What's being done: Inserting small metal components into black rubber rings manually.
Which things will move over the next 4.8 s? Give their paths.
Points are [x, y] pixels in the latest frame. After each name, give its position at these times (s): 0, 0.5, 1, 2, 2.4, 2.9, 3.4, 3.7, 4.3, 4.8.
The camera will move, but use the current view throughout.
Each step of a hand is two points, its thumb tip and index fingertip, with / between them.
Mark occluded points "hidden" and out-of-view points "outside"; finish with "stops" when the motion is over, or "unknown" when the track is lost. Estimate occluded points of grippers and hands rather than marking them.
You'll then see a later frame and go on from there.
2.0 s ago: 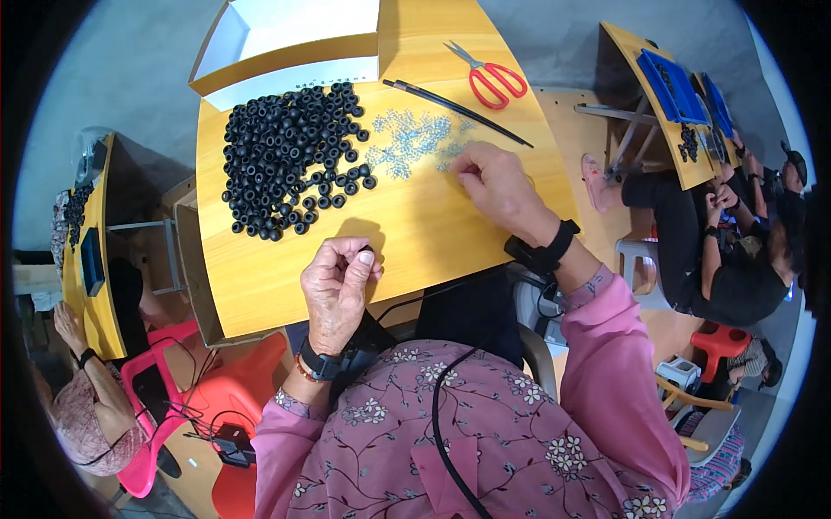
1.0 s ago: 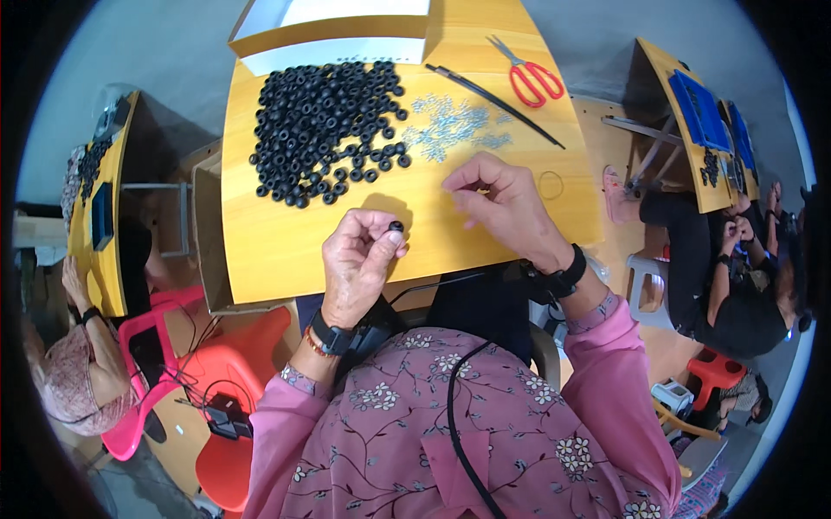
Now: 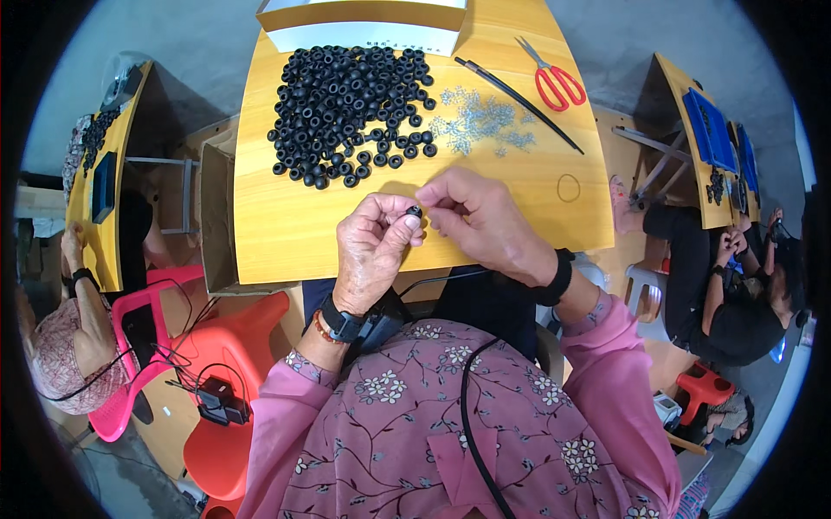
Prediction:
black rubber ring: [414, 211] [414, 213] [417, 216] [424, 219] [404, 208] [390, 203] [391, 203] [392, 203] [396, 203] [399, 204]
small black rubber ring insert: hidden hidden hidden [373, 137] [382, 139] [392, 184] [413, 170] [417, 178] [406, 194] [406, 192]
small metal spring: [417, 210] [418, 212] [420, 214] [425, 217] [405, 206] [391, 202] [393, 201] [393, 200] hidden hidden
left hand: [415, 217]/[413, 208] [416, 218]/[414, 208] [417, 222]/[417, 211] [424, 227]/[422, 214] [407, 214]/[403, 200] [395, 209]/[390, 198] [395, 206]/[390, 198] [394, 205]/[389, 197] [399, 207]/[395, 198] [402, 208]/[399, 196]
right hand: [433, 213]/[424, 200] [433, 218]/[424, 209] [401, 131]/[389, 122] [380, 136]/[380, 129] [389, 144]/[383, 137] [395, 186]/[386, 179] [418, 174]/[410, 163] [423, 180]/[412, 169] [415, 197]/[406, 185] [415, 195]/[405, 184]

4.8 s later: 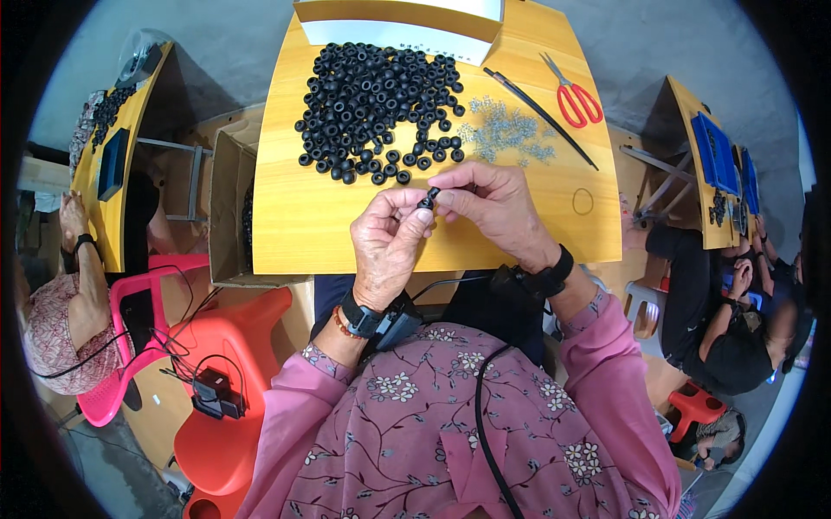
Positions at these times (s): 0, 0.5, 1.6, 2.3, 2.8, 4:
black rubber ring: [425, 205] [424, 206] hidden [432, 211] stops
small black rubber ring insert: [434, 193] [430, 197] hidden hidden [444, 210] [441, 209]
left hand: [427, 209]/[425, 197] [427, 210]/[425, 193] [426, 211]/[431, 203] stops
right hand: [442, 197]/[433, 185] [439, 199]/[432, 187] [438, 208]/[418, 204] [432, 227]/[432, 202] [440, 228]/[448, 206] [440, 223]/[435, 202]

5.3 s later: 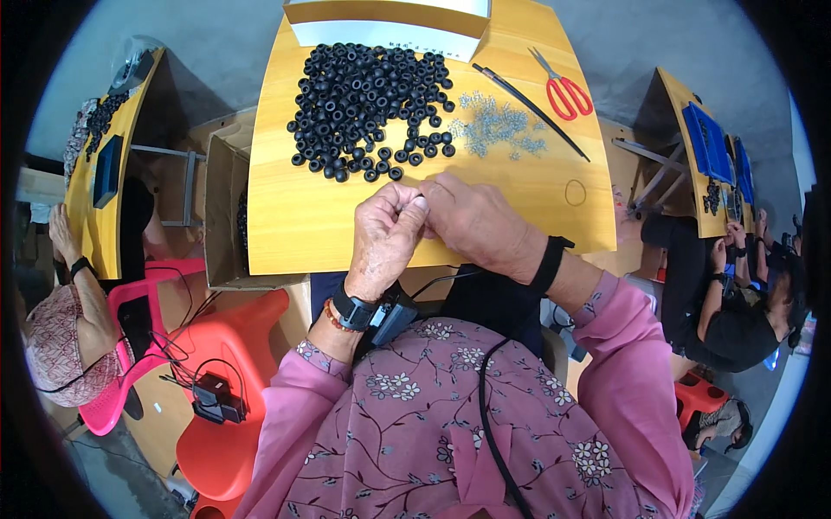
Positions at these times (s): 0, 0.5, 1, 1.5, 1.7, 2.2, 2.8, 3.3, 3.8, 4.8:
black rubber ring: [422, 197] [250, 190] hidden hidden hidden hidden hidden hidden hidden hidden
black rubber ring: [396, 173] [397, 172] [410, 189] [447, 205] [441, 214] [435, 212] stops
left hand: [423, 199]/[428, 207] [257, 198]/[246, 195] [253, 196]/[240, 187] [434, 215]/[433, 192] [435, 226]/[442, 201] [439, 220]/[431, 211] [441, 224]/[433, 216] [438, 224]/[430, 213] stops
right hand: [430, 222]/[427, 194] [401, 184]/[401, 168] [422, 196]/[415, 186] [453, 214]/[444, 204] [450, 220]/[439, 213] [509, 196]/[506, 189] [520, 156]/[515, 148] [548, 161]/[540, 151] [560, 180]/[557, 173] [570, 168]/[568, 164]

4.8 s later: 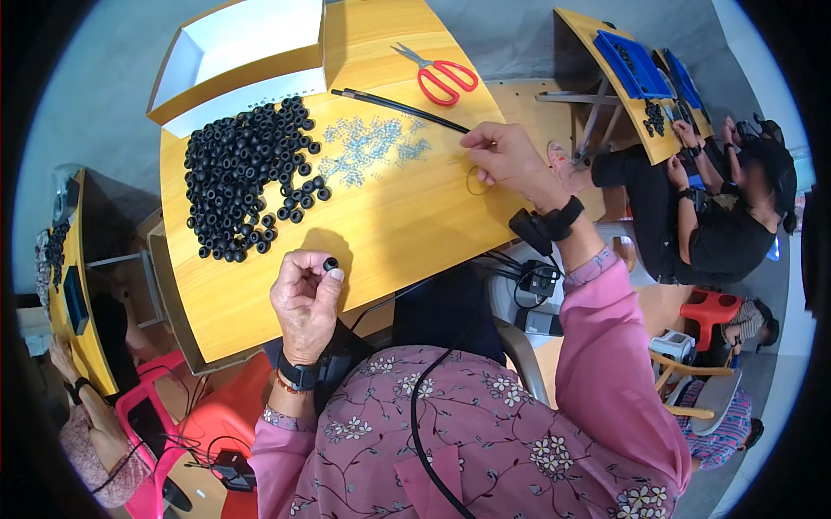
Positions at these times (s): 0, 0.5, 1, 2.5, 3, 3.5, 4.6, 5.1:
pair of black chopsticks: [409, 110] [409, 110] [409, 110] [419, 115] [409, 121] [368, 117] stops
right hand: [469, 154]/[466, 149] [436, 187]/[432, 179] [337, 257]/[331, 252] [476, 152]/[476, 148] [474, 164]/[470, 156] [378, 69]/[376, 46] [346, 50]/[346, 35] [340, 147]/[346, 144]

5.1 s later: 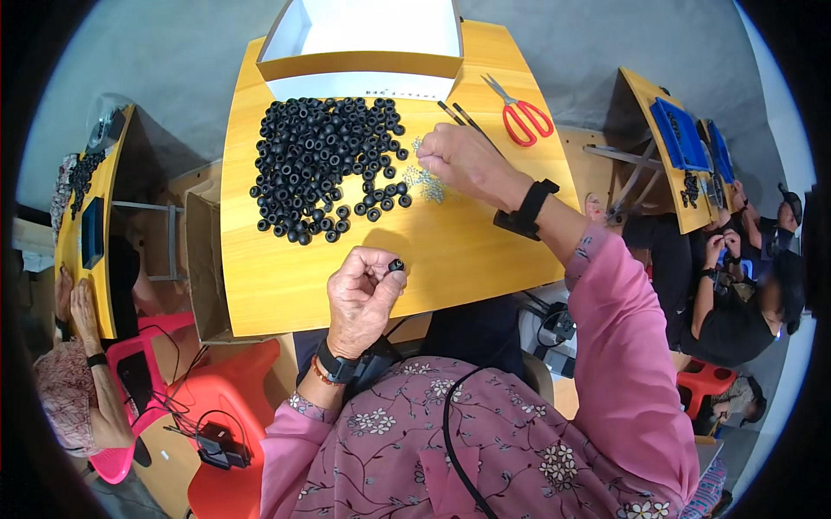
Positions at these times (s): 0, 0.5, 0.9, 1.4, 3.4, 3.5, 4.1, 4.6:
right hand: [426, 160]/[431, 159] [426, 160]/[434, 163] [434, 155]/[443, 158] [460, 201]/[464, 195] [410, 256]/[402, 242] [409, 256]/[401, 242] [411, 257]/[402, 244] [461, 232]/[460, 223]

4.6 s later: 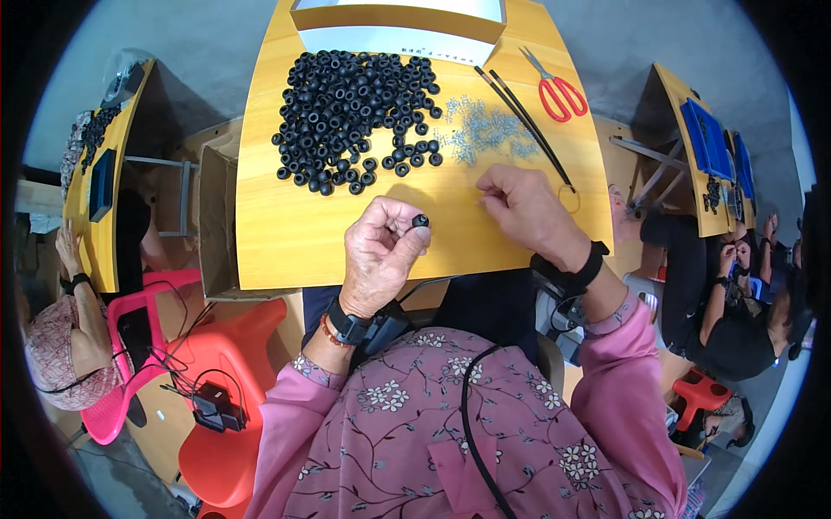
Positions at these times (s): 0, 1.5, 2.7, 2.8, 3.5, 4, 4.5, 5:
small black rubber ring insert: [370, 163] [356, 150] [440, 208] [440, 210] [428, 217] stops
right hand: [489, 197]/[488, 188] [366, 149]/[366, 142] [446, 216]/[438, 204] [446, 217]/[438, 205] [437, 220]/[433, 213] [438, 231]/[436, 221] [443, 224]/[431, 219] [440, 225]/[424, 220]

